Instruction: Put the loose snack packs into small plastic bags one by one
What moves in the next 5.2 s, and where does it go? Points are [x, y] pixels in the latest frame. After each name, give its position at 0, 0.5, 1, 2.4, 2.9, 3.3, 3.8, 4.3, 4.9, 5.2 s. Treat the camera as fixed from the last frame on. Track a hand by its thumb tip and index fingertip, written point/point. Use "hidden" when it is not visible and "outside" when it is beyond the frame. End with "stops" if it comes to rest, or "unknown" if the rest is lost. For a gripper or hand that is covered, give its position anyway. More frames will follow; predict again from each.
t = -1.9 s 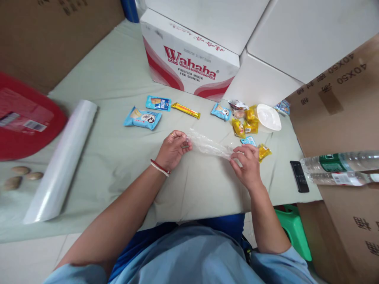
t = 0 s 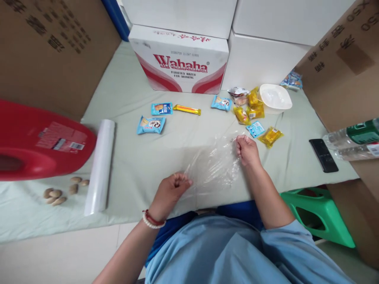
clear plastic wrap sheet: [213, 167] [203, 179] [206, 176] [207, 171] [210, 166] [206, 165] stops
yellow snack pack: [241, 115] [241, 115] [241, 115] [241, 115] [241, 115] [241, 115] [243, 110] [199, 158] [199, 159] [195, 158]
left hand: [197, 181]/[187, 181] [204, 163]/[188, 133] [192, 161]/[185, 164] [173, 189]/[163, 186] [191, 167]/[194, 159] [190, 159]/[189, 144] [190, 159]/[188, 145] [188, 158]/[189, 145] [192, 161]/[187, 146] [189, 160]/[188, 146]
right hand: [236, 135]/[237, 141] [219, 146]/[215, 149] [239, 169]/[235, 164] [198, 127]/[198, 128] [206, 171]/[204, 156] [250, 176]/[246, 162] [243, 114]/[244, 108] [210, 170]/[205, 146] [208, 158]/[202, 147] [229, 105]/[231, 96]

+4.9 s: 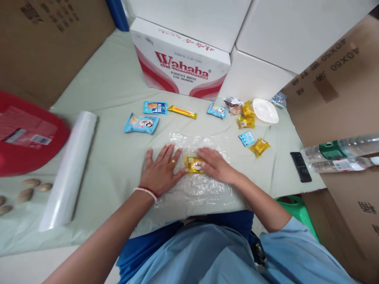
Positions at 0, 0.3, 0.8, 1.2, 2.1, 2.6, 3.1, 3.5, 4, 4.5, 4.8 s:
yellow snack pack: [196, 165] [193, 164] [193, 164] [193, 164] [193, 164] [193, 164] [193, 164] [193, 164] [193, 164] [193, 164] [187, 165]
blue cracker pack: [247, 139] [247, 139] [243, 140] [210, 153] [209, 151] [200, 161] [199, 159] [193, 163] stops
left hand: [185, 166]/[180, 149] [182, 164]/[181, 149] [183, 164]/[181, 149] [183, 163]/[181, 149] [183, 163]/[181, 149] [183, 164]/[182, 149] [182, 163]/[181, 149] [175, 160]/[176, 145] [165, 213]/[168, 202] [163, 203]/[168, 201] [163, 203]/[170, 201]
right hand: [202, 163]/[196, 152] [225, 113]/[227, 104] [243, 147]/[244, 140] [224, 157]/[211, 156] [211, 154]/[206, 150] [198, 165]/[197, 152] [199, 166]/[194, 150] [189, 177]/[186, 155] [221, 208]/[216, 198] [201, 180]/[201, 155] [195, 173]/[190, 153]

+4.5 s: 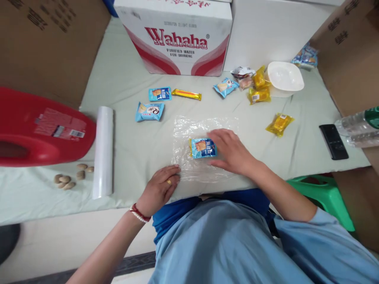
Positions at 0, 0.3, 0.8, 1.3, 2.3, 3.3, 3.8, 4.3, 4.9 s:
clear plastic wrap sheet: [206, 151] [208, 150] [206, 152] [206, 153] [206, 153] [206, 151] [204, 137] [203, 138] [206, 143]
yellow snack pack: [194, 148] [192, 147] [193, 146] [201, 147] [193, 149] [206, 147] [206, 147] [218, 145] [215, 151]
blue cracker pack: [203, 148] [204, 147] [207, 148] [214, 147] [205, 148] [207, 146] [207, 146] [209, 144] [211, 144]
left hand: [177, 181]/[181, 180] [177, 182]/[182, 180] [178, 182]/[181, 174] [192, 164]/[187, 143] [194, 170]/[186, 143] [178, 178]/[179, 180] [167, 136]/[165, 132] [210, 154]/[218, 148] [203, 151]/[211, 145]
right hand: [209, 161]/[206, 136] [204, 155]/[197, 136] [208, 157]/[198, 137] [215, 155]/[205, 138] [199, 161]/[198, 139] [239, 160]/[237, 162] [227, 134]/[227, 135] [205, 126]/[203, 118] [206, 132]/[204, 134]

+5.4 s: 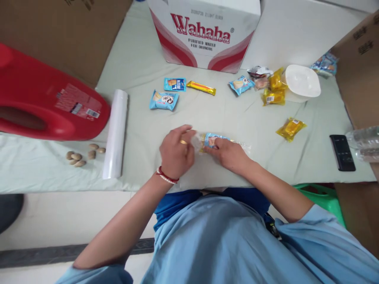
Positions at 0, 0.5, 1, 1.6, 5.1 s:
yellow snack pack: [204, 144] [206, 144] [209, 136] [220, 133] hidden
left hand: [191, 143]/[198, 133] [204, 156]/[204, 142] [212, 148]/[214, 139] [216, 145]/[213, 139] [202, 137]/[204, 137]
right hand: [215, 153]/[205, 148] [214, 155]/[211, 135] [217, 150]/[212, 132] [224, 152]/[224, 134] [290, 88]/[288, 92]

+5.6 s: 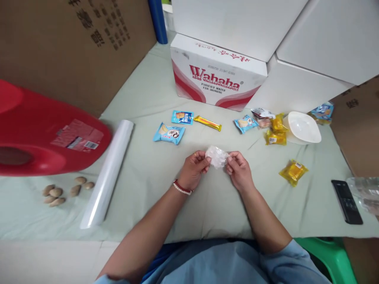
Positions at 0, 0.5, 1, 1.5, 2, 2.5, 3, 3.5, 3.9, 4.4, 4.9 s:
clear plastic wrap sheet: [217, 157] [222, 158] [221, 163] [215, 159] [223, 161] [218, 171] [218, 160] [221, 155] [221, 168] [216, 191] [217, 184]
left hand: [214, 158]/[207, 159] [221, 169]/[212, 154] [219, 165]/[213, 166] [216, 159]/[211, 164] [214, 157]/[208, 163] [221, 165]/[212, 154] [203, 149]/[192, 147] [227, 175]/[225, 175] [202, 165]/[197, 166] [194, 193]/[187, 191] [196, 195]/[188, 194]
right hand: [228, 158]/[229, 158] [229, 160]/[228, 162] [250, 151]/[245, 153] [222, 165]/[222, 167] [238, 155]/[237, 155] [226, 163]/[227, 164] [237, 156]/[234, 158] [238, 158]/[234, 156] [241, 173]/[241, 170] [233, 199]/[235, 178] [252, 184]/[251, 171]

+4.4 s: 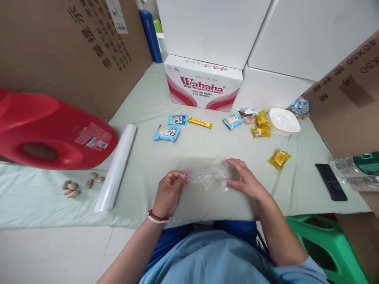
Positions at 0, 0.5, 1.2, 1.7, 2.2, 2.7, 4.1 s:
clear plastic wrap sheet: [208, 175] [208, 169] [211, 176] [212, 178] [210, 180] [207, 183] [215, 196]
left hand: [188, 174]/[183, 177] [190, 176]/[184, 179] [191, 174]/[195, 174] [181, 163]/[182, 176] [180, 164]/[182, 175] [181, 162]/[183, 167] [191, 194]/[186, 195]
right hand: [224, 181]/[224, 164] [237, 165]/[237, 155] [225, 168]/[220, 168] [237, 171]/[234, 169] [234, 167]/[233, 168] [229, 188]/[225, 185] [203, 170]/[204, 168]

